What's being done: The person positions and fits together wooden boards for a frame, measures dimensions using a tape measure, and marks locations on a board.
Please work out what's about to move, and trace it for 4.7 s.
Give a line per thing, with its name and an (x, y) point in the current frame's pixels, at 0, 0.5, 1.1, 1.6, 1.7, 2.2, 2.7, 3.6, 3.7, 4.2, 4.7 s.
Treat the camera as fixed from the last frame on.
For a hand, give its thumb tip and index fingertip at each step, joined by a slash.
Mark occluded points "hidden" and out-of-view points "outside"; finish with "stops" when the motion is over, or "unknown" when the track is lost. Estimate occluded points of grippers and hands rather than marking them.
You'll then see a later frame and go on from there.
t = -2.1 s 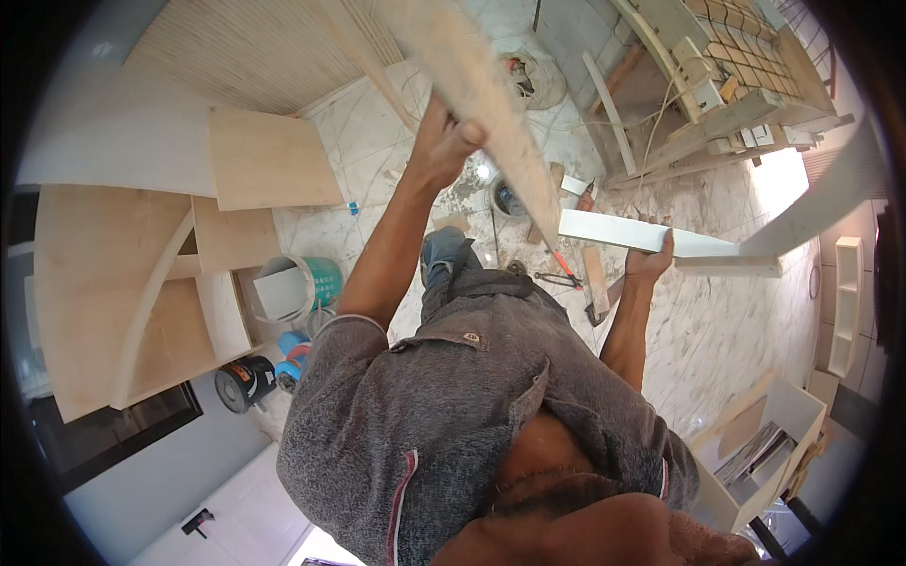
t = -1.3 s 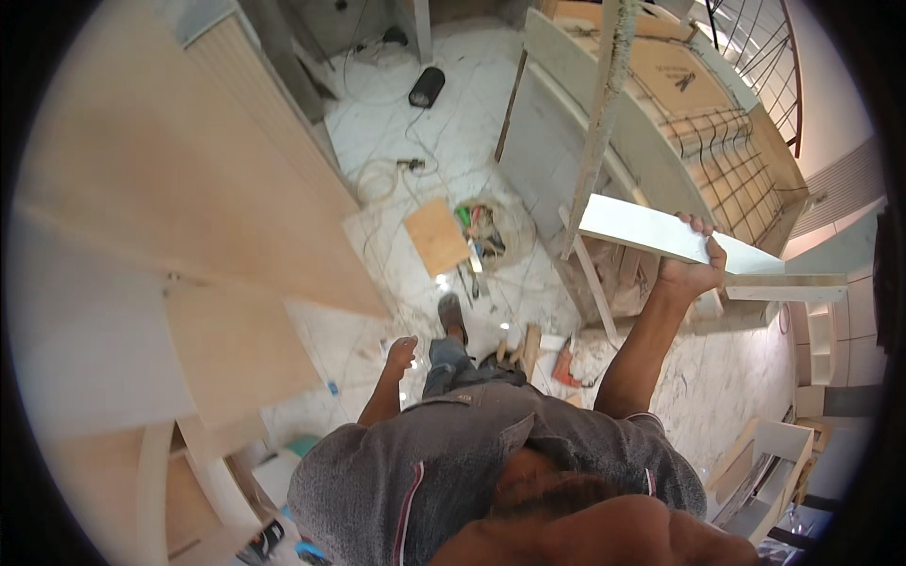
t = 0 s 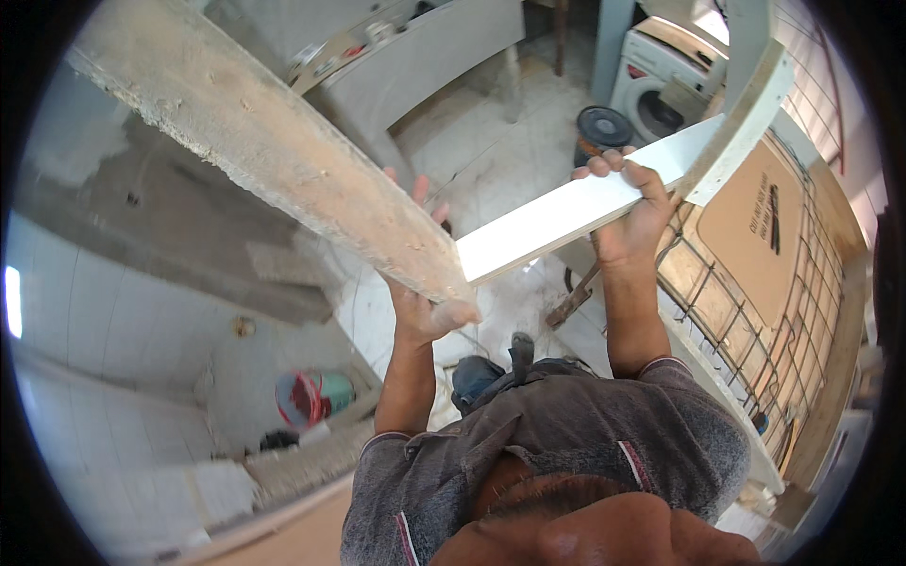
rectangular wooden frame with white corner brace: (474, 255) (494, 84) (622, 56) (668, 83) (676, 79) (696, 89) (742, 142) (744, 174) (746, 173) (746, 180) (745, 183)
left hand: (475, 323)/(356, 200) (448, 62)/(455, 30) (592, 89)/(610, 80) (635, 88)/(650, 98) (637, 77)/(656, 96) (682, 66)/(700, 86) (744, 109)/(745, 123) (753, 152)/(739, 155) (752, 155)/(738, 156) (753, 161)/(739, 162) (753, 168)/(736, 164)
right hand: (628, 171)/(626, 155) (623, 97)/(632, 102) (681, 170)/(678, 180) (706, 184)/(709, 196) (706, 180)/(709, 192) (720, 179)/(719, 188) (791, 255)/(785, 261) (773, 289)/(766, 298) (772, 289)/(764, 297) (771, 293)/(762, 298) (766, 301)/(758, 304)

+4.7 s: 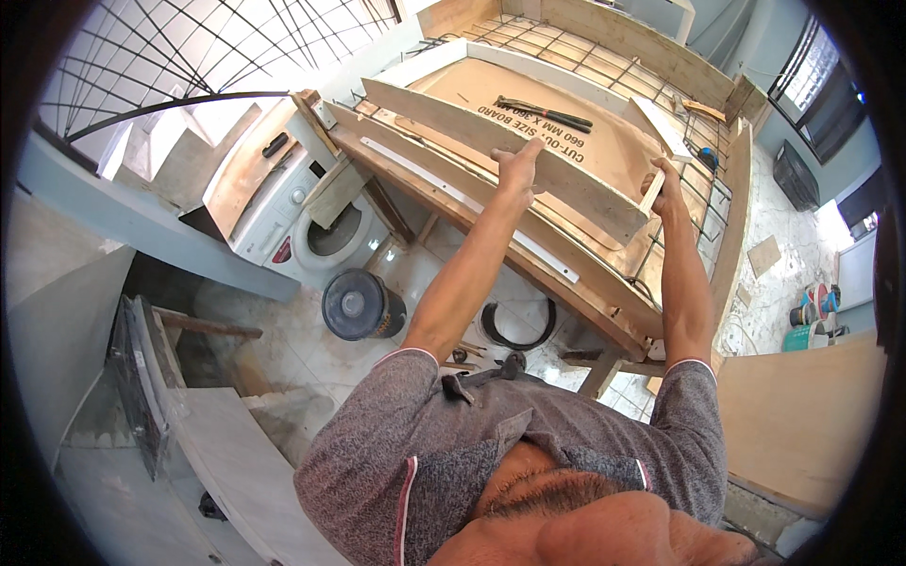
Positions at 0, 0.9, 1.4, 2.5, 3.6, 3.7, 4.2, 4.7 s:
rectangular wooden frame with white corner brace: (521, 149) (520, 156) (513, 164) (507, 169) (475, 159) (473, 166) (467, 176) (470, 173)
left hand: (542, 140)/(494, 154) (545, 151)/(510, 160) (540, 154)/(529, 155) (341, 186)/(344, 173) (399, 82)/(397, 83) (403, 86)/(402, 85) stops
right hand: (653, 158)/(652, 168) (651, 161)/(650, 174) (655, 167)/(669, 182) (596, 222)/(597, 213) (634, 221)/(656, 229) (646, 218)/(671, 229) (661, 242)/(676, 240) (655, 239)/(671, 237)

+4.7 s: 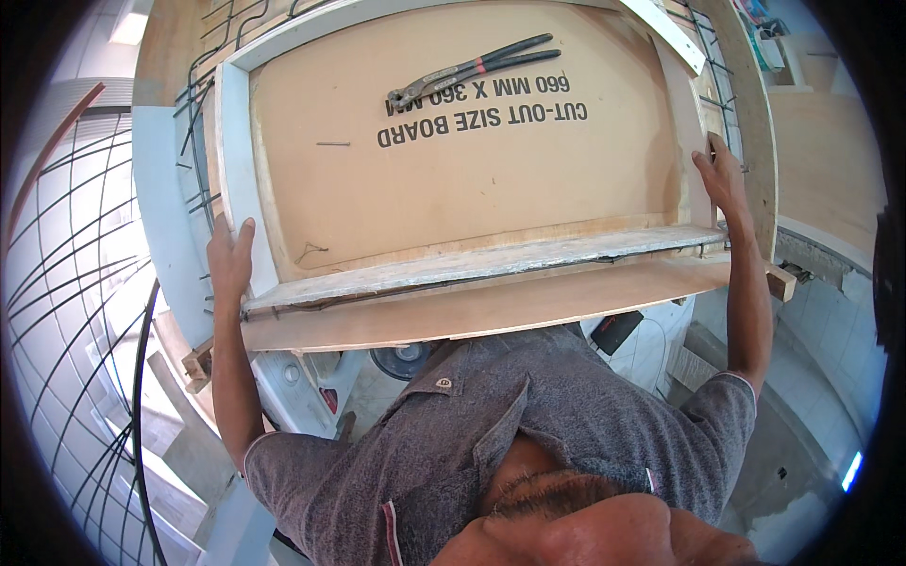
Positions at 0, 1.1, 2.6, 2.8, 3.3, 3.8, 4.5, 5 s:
rectangular wooden frame with white corner brace: (488, 262) (471, 240) (477, 237) (481, 239) (498, 237) (507, 233) (505, 235) (488, 236)
left hand: (246, 222)/(234, 212) (254, 210)/(241, 205) (263, 181)/(242, 173) (254, 183)/(234, 173) (244, 185)/(229, 174) (236, 185)/(219, 177) (244, 177)/(229, 173) (257, 172)/(235, 168)
right hand: (697, 152)/(705, 133) (692, 158)/(700, 144) (687, 155)/(702, 144) (681, 148)/(695, 141) (677, 145)/(688, 139) (677, 142)/(685, 136) (682, 139)/(691, 129) (688, 135)/(696, 128)

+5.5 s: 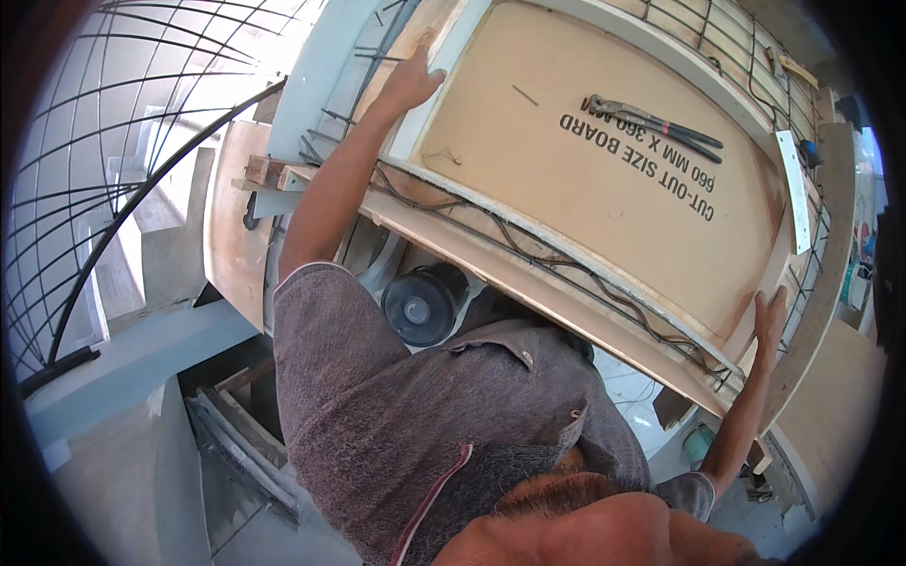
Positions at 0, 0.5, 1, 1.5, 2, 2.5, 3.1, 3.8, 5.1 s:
rectangular wooden frame with white corner brace: (559, 243) (566, 251) (561, 241) (564, 252) (631, 285) (653, 302) (609, 286) (578, 250) (578, 250)
left hand: (443, 72)/(423, 52) (442, 76)/(418, 52) (444, 87)/(429, 56) (420, 91)/(420, 60) (604, 210)/(643, 161) (701, 351)/(710, 310) (553, 270)/(556, 229) (446, 70)/(431, 39) (408, 13)/(414, 5)
right hand: (764, 293)/(774, 290) (762, 294)/(773, 292) (770, 298)/(784, 291) (762, 324)/(772, 318) (729, 378)/(737, 371) (711, 421)/(717, 417) (730, 384)/(741, 365) (748, 337)/(758, 317) (765, 327)/(786, 310)

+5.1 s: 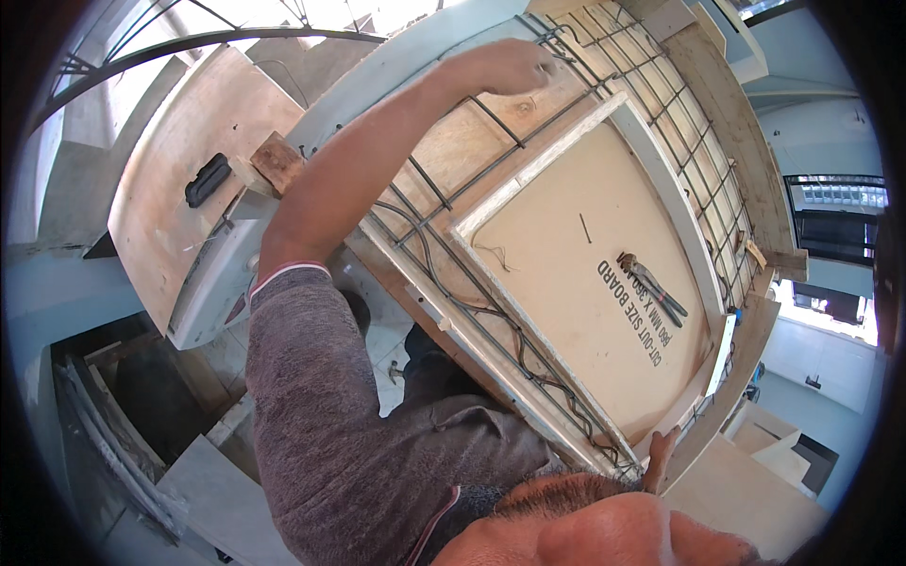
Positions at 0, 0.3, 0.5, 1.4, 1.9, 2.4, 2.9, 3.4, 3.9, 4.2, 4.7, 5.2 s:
blue and black tape measure: (736, 320) (736, 320) (736, 320) (736, 320) (736, 320) (736, 320) (736, 320) (736, 320) (727, 302) (726, 302) (779, 370) (740, 466)
left hand: (552, 88)/(550, 76) (502, 100)/(506, 84) (489, 105)/(498, 86) (496, 104)/(497, 86) (537, 282)/(549, 266) (561, 381)/(573, 356) (598, 435)/(620, 413) (576, 420)/(588, 404) (577, 430)/(591, 415) (577, 433)/(591, 415) (606, 437)/(610, 414) (745, 460)/(742, 442)
right hand: (658, 435)/(677, 425) (654, 436)/(674, 427) (650, 440)/(670, 432) (665, 427)/(675, 424) (686, 406)/(697, 400) (670, 508)/(677, 499) (695, 518)/(703, 511) (743, 347)/(746, 338) (727, 307)/(735, 296) (727, 308)/(736, 300) (780, 382)/(785, 368) (729, 472)/(752, 461)

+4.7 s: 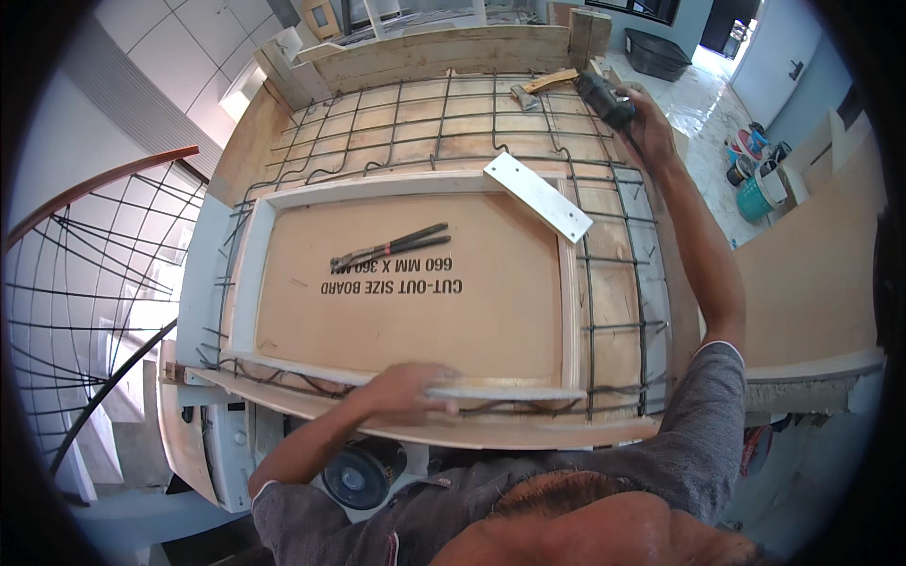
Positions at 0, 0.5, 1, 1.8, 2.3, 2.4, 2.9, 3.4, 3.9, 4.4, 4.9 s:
blue and black tape measure: (606, 100) (659, 244) (693, 258) (738, 287) (725, 281) (725, 282) (687, 294) (746, 299) (745, 284) (745, 278) (741, 277)
left hand: (450, 399)/(452, 373) (622, 234)/(618, 222) (676, 246)/(665, 237) (554, 258)/(551, 264) (633, 268)/(630, 252) (674, 278)/(669, 260) (674, 294)/(668, 284) (561, 253)/(557, 252) (555, 260)/(550, 259) stops
right hand: (627, 102)/(616, 87) (659, 276)/(652, 215) (696, 279)/(694, 245) (740, 287)/(728, 275) (729, 286)/(719, 277) (726, 287)/(717, 275) (694, 306)/(688, 283) (749, 298)/(737, 285) (749, 280)/(735, 271) stops

